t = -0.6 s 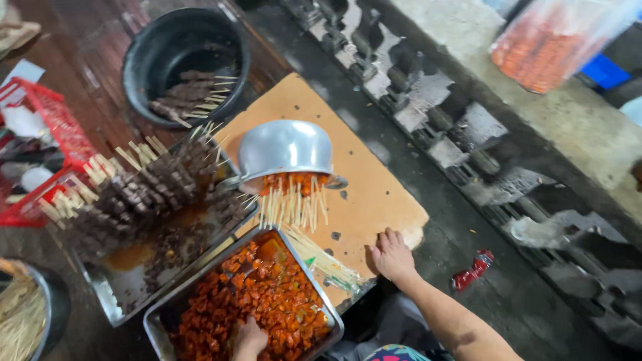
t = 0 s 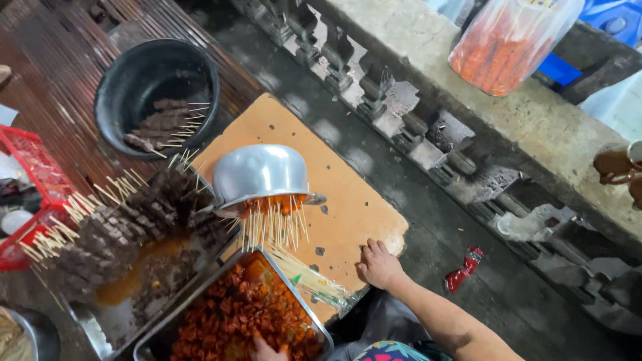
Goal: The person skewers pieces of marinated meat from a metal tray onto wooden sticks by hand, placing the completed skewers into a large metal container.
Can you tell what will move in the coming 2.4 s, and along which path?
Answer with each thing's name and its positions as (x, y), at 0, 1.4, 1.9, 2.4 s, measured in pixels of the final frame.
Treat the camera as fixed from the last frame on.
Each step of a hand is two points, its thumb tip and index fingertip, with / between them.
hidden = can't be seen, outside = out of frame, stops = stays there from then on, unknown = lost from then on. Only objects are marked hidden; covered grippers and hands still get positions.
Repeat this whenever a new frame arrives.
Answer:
right hand: (360, 265)/(366, 246) (418, 305)/(425, 297) (412, 263)/(421, 254) (366, 239)/(368, 224)

